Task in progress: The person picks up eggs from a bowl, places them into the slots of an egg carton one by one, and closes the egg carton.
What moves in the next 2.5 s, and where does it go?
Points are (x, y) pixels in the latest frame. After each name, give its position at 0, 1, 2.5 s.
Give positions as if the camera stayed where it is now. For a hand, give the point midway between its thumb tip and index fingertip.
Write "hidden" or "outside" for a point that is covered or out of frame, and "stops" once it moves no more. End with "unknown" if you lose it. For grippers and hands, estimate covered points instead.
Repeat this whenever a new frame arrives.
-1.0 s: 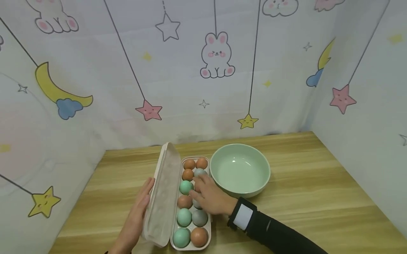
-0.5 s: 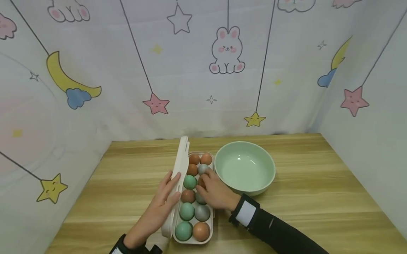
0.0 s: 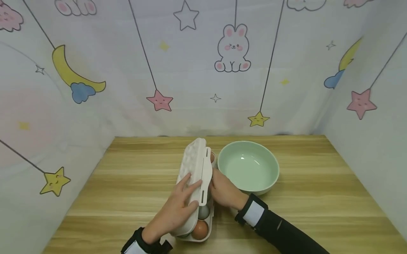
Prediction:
left hand: (195, 190) (185, 187) unknown

